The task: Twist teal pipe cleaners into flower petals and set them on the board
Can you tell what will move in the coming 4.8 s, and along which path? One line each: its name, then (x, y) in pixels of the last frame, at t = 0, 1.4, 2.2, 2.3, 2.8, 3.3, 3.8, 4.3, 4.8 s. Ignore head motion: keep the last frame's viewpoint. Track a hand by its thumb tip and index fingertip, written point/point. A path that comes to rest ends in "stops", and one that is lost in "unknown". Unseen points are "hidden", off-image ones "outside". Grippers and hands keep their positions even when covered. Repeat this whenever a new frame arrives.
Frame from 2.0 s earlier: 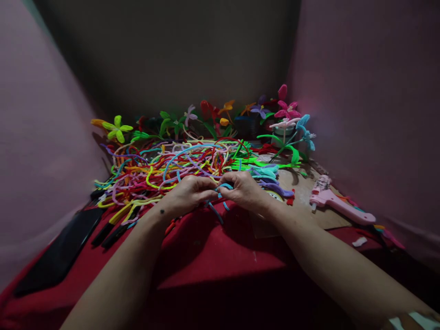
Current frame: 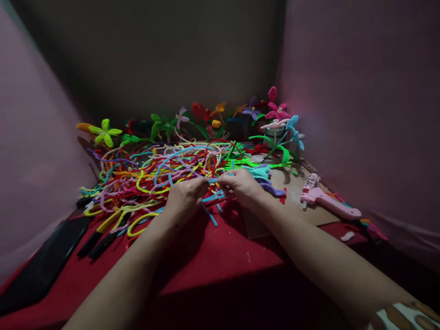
twisted blue pipe cleaner petal: hidden hidden (250, 172) (251, 172) (217, 158) (213, 184) (209, 210) stops
long blue pipe cleaner: (214, 181) (232, 195) (227, 195) (226, 196) (223, 196) (223, 196) (219, 195) (223, 173) (250, 180)
left hand: (207, 187)/(208, 190) (233, 203)/(229, 207) (242, 180)/(240, 183) (242, 180)/(241, 183) (212, 171)/(208, 175) unknown
right hand: (218, 181)/(223, 185) (177, 264)/(203, 253) (172, 256)/(201, 244) (173, 255)/(201, 245) (179, 277)/(195, 265) (185, 260)/(201, 257) (187, 262)/(200, 259) (186, 261)/(197, 258) (189, 263)/(196, 261)

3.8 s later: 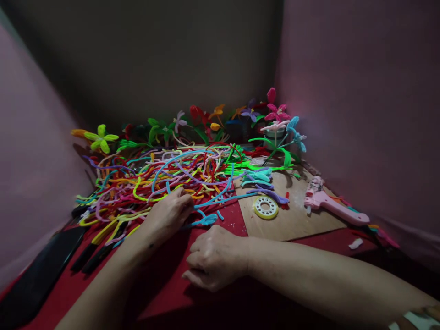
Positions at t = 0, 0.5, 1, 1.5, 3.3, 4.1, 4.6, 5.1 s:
long blue pipe cleaner: (220, 201) (223, 179) (251, 185) (224, 173) (199, 203) stops
curved blue pipe cleaner: (172, 159) (172, 159) (172, 159) (172, 159) (172, 159) (187, 156) (194, 177) (219, 167)
left hand: (194, 206)/(192, 211) (192, 191)/(192, 194) (231, 193)/(229, 198) (206, 185)/(205, 185) (173, 194)/(173, 195) (163, 166)/(163, 168) (171, 189)/(170, 195) (192, 183)/(193, 186)
right hand: (187, 277)/(201, 272) (186, 277)/(197, 271) (189, 279)/(197, 275) (192, 281)/(200, 276) (206, 213)/(203, 214) (203, 224)/(204, 224) (202, 225)/(204, 226) (201, 228)/(201, 225)

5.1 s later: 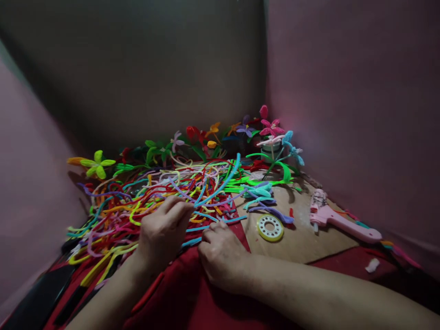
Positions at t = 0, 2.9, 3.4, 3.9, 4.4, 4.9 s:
curved blue pipe cleaner: (220, 188) (173, 213) stops
right hand: (204, 257)/(204, 254) (189, 190)/(184, 187) (190, 195)/(182, 186) (189, 198)/(185, 199) (189, 198)/(185, 199) (201, 163)/(196, 161)

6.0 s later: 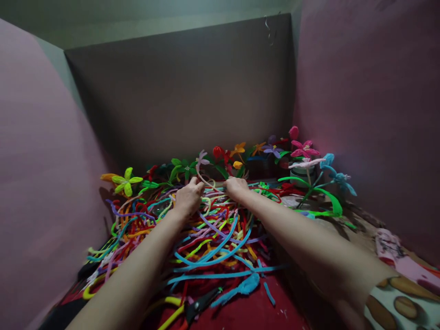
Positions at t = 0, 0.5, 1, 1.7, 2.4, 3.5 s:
pair of teal pipe cleaners: hidden (222, 183) (212, 168) outside outside outside
left hand: (203, 191)/(204, 190) (215, 195)/(215, 189) (210, 195)/(212, 189) (206, 193)/(206, 184) (211, 213)/(214, 207) (197, 200)/(201, 196)
right hand: (226, 189)/(226, 189) (228, 178)/(226, 176) (231, 169)/(231, 172) outside/(226, 325) (230, 303)/(226, 301) (231, 308)/(227, 308)

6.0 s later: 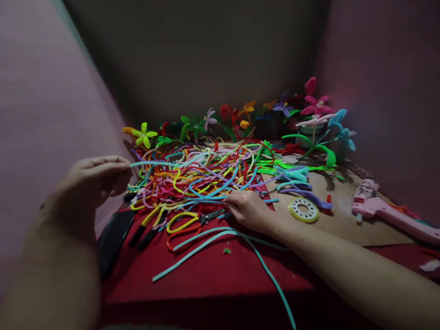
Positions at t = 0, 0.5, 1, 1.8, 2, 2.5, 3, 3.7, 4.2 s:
single teal pipe cleaner: (151, 164) (175, 201) (202, 243) (208, 248) stops
right hand: (228, 204)/(227, 209) (189, 184)/(178, 179) (250, 232)/(254, 232) (254, 220)/(249, 221) (240, 215)/(237, 217) (238, 207)/(232, 208) (230, 181)/(221, 169) (224, 188)/(219, 173) (225, 187)/(219, 175)

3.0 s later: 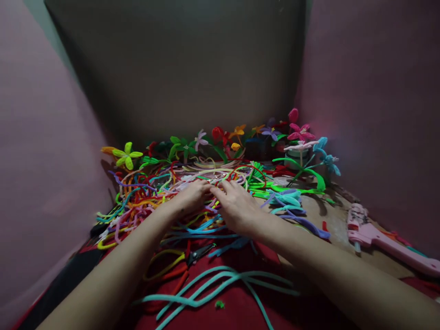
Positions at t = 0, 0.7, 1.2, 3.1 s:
left hand: (213, 195)/(218, 194) (188, 176)/(190, 171) (191, 206)/(195, 206) (198, 165)/(197, 165)
right hand: (223, 209)/(213, 196) (217, 216)/(211, 198) stops

